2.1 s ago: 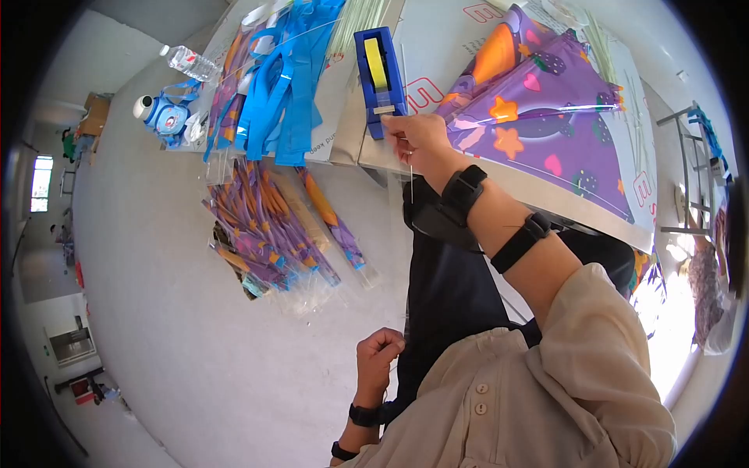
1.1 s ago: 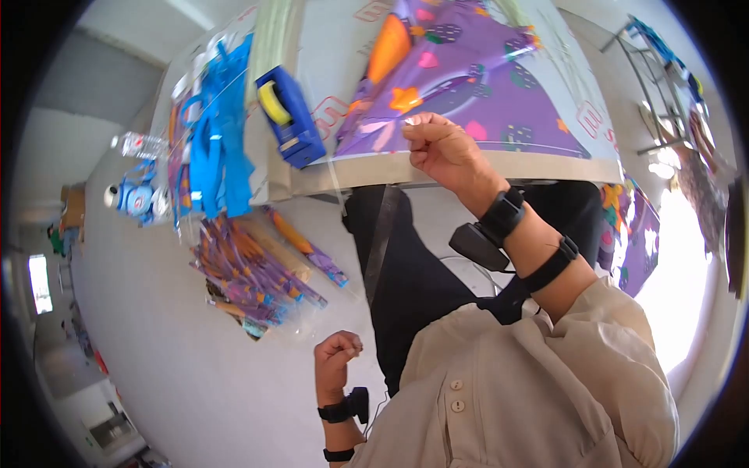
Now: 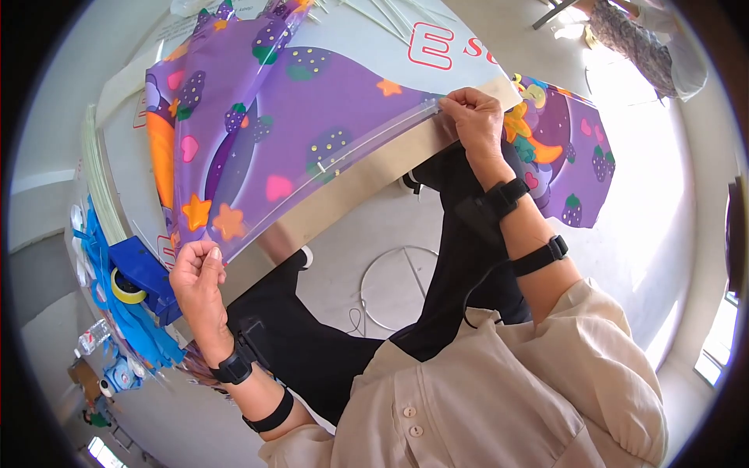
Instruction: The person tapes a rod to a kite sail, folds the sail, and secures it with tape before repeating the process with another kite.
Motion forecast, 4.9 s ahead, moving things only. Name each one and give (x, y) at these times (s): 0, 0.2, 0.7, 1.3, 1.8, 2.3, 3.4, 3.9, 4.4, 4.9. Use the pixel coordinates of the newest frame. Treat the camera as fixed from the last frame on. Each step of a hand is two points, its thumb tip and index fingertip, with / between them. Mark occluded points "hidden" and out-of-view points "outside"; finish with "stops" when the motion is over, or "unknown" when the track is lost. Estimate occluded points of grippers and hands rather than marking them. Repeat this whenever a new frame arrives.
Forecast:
left hand: (216, 247)/(216, 250) (216, 242)/(216, 245) (223, 237)/(223, 240) (230, 242)/(230, 242) (233, 240)/(231, 238) (242, 242)/(238, 245) (237, 235)/(231, 235) (239, 233)/(231, 235) (239, 234)/(231, 237) (238, 257)/(221, 247)
right hand: (441, 105)/(445, 104) (439, 105)/(443, 105) (437, 105)/(444, 108) (433, 102)/(443, 106) (436, 98)/(443, 103) (434, 99)/(443, 102) (436, 98)/(443, 101) (435, 98)/(444, 101) (437, 97)/(448, 101) (424, 132)/(427, 109)

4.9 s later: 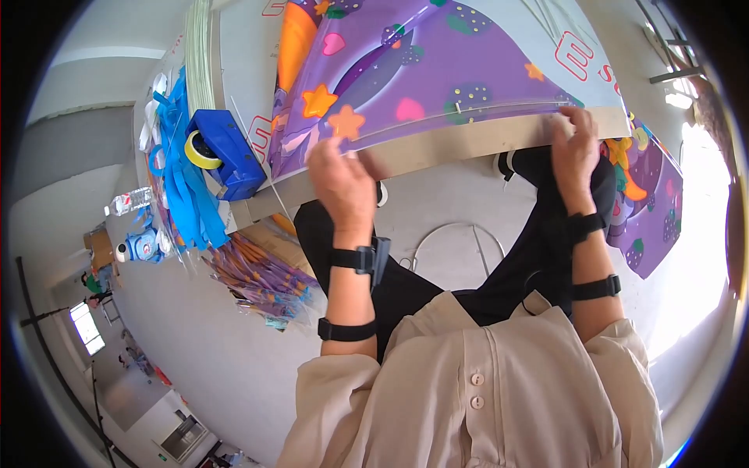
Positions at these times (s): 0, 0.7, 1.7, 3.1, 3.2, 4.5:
short clear tape piece: hidden hidden hidden (225, 190) (228, 193) (435, 157)
short clear tape piece: hidden hidden (220, 190) (214, 199) (213, 200) (397, 111)
left hand: (349, 155)/(338, 139) (373, 165)/(333, 140) (213, 187)/(213, 191) (218, 188)/(208, 188) (224, 196)/(214, 198) (431, 141)/(401, 118)
right hand: (555, 121)/(563, 104) (541, 122)/(566, 94) (236, 187)/(231, 174) (237, 186)/(231, 174) (236, 186)/(231, 174) (443, 161)/(438, 161)

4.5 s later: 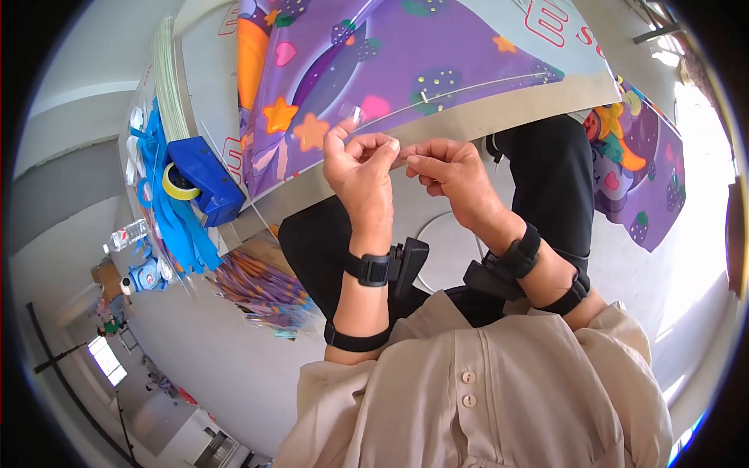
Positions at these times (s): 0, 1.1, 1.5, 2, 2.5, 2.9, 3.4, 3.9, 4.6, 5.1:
short clear tape piece: (400, 157) (424, 103) (426, 103) (428, 105) (426, 105) hidden hidden hidden hidden hidden
short clear tape piece: (352, 115) (371, 80) (372, 80) (375, 79) (362, 76) (415, 87) (420, 94) stops
left hand: (393, 140)/(358, 121) (409, 99)/(375, 83) (409, 97)/(376, 83) (412, 100)/(379, 83) (402, 92)/(362, 75) (415, 108)/(414, 96) (409, 110)/(409, 101) (386, 106)/(378, 98) stops
right hand: (410, 159)/(404, 161) (462, 121)/(446, 93) (463, 121)/(448, 94) (464, 123)/(445, 97) (471, 125)/(425, 107) (461, 80)/(454, 77) (438, 89)/(442, 88) (440, 87)/(446, 83) (443, 84)/(446, 80) (437, 84)/(456, 80)

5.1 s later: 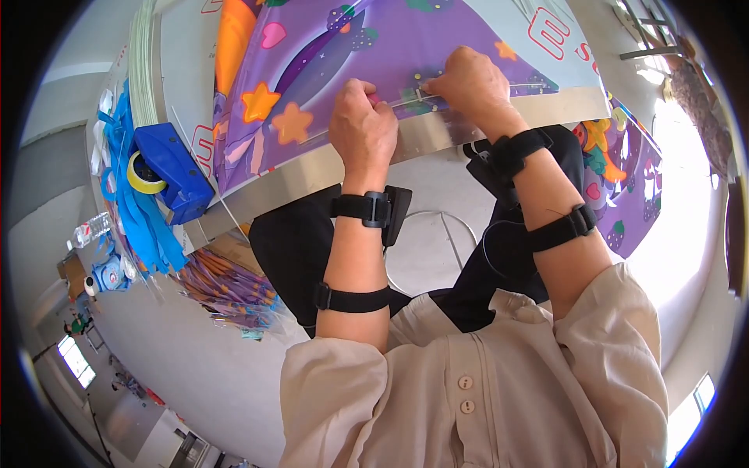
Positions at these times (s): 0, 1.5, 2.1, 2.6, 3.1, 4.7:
purple printed kite sail: (380, 49) (394, 52) outside outside (280, 27) (280, 27)
thin white kite rod with connector: (419, 97) (443, 89) outside hidden hidden hidden
thin white kite rod with connector: hidden hidden hidden outside outside (420, 106)
left hand: (376, 106)/(370, 95) (364, 143)/(348, 120) (244, 77)/(237, 82) (241, 102)/(224, 101) (314, 187)/(305, 187) (352, 123)/(350, 120)
right hand: (435, 83)/(454, 81) (545, 64)/(542, 56) (552, 44)/(553, 55) (525, 12)/(531, 13) (525, 12)/(532, 15) (440, 95)/(443, 94)

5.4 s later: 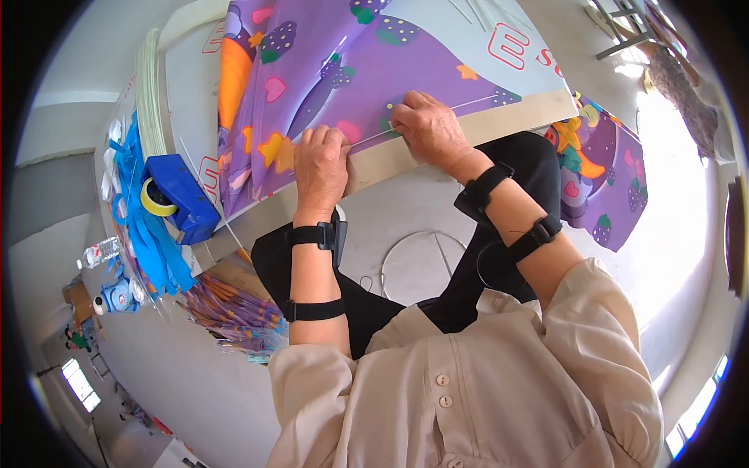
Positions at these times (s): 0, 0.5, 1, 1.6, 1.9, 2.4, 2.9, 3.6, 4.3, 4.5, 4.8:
plain thin white rod: (220, 214) (220, 214) (220, 214) (220, 214) (220, 214) (220, 214) (220, 214) (235, 226) (220, 253) (237, 280) (266, 305)
left hand: (347, 146)/(343, 145) (350, 145)/(347, 143) (349, 145)/(347, 141) (351, 143)/(347, 140) (351, 142)/(348, 140) (351, 143)/(347, 139) (235, 199)/(230, 199) (244, 242)/(243, 244) (172, 227)/(175, 231) stops
right hand: (402, 123)/(402, 123) (401, 123)/(401, 124) (401, 124)/(401, 125) (406, 122)/(404, 122) (406, 122)/(404, 122) (406, 121)/(404, 124) (403, 129)/(401, 125) (236, 244)/(246, 241) (219, 280)/(219, 285) (243, 311)/(247, 318) (292, 340)/(298, 345)

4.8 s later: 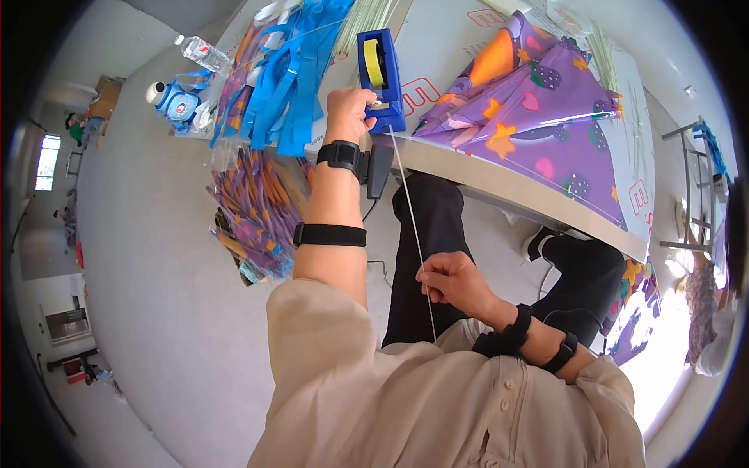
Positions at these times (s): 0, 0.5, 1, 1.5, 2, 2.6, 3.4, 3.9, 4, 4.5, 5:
plain thin white rod: (415, 228) (405, 225) (398, 211) (398, 213) (406, 204) (404, 149) stops
long clear tape strip: hidden (378, 96) (377, 117) (392, 226) (394, 211) (388, 204) (385, 203) (387, 199) (387, 198) (401, 205) (555, 251)
left hand: (375, 94)/(371, 95) (373, 78)/(368, 75) (378, 140)/(368, 148) (404, 303)/(402, 311) (403, 308)/(400, 312) (393, 311)/(392, 315) (391, 317)/(390, 321) (389, 317)/(387, 321) (389, 316)/(387, 320) (380, 324)/(376, 326) (450, 261)/(444, 261)
right hand: (422, 275)/(423, 283) (407, 263)/(409, 271) (403, 250)/(403, 258) (400, 246)/(402, 249) (409, 251)/(410, 256) (416, 142)/(422, 145) (383, 100)/(386, 99) (387, 100)/(392, 104) (384, 97)/(390, 100) (416, 101)/(428, 103) (629, 246)/(633, 247)

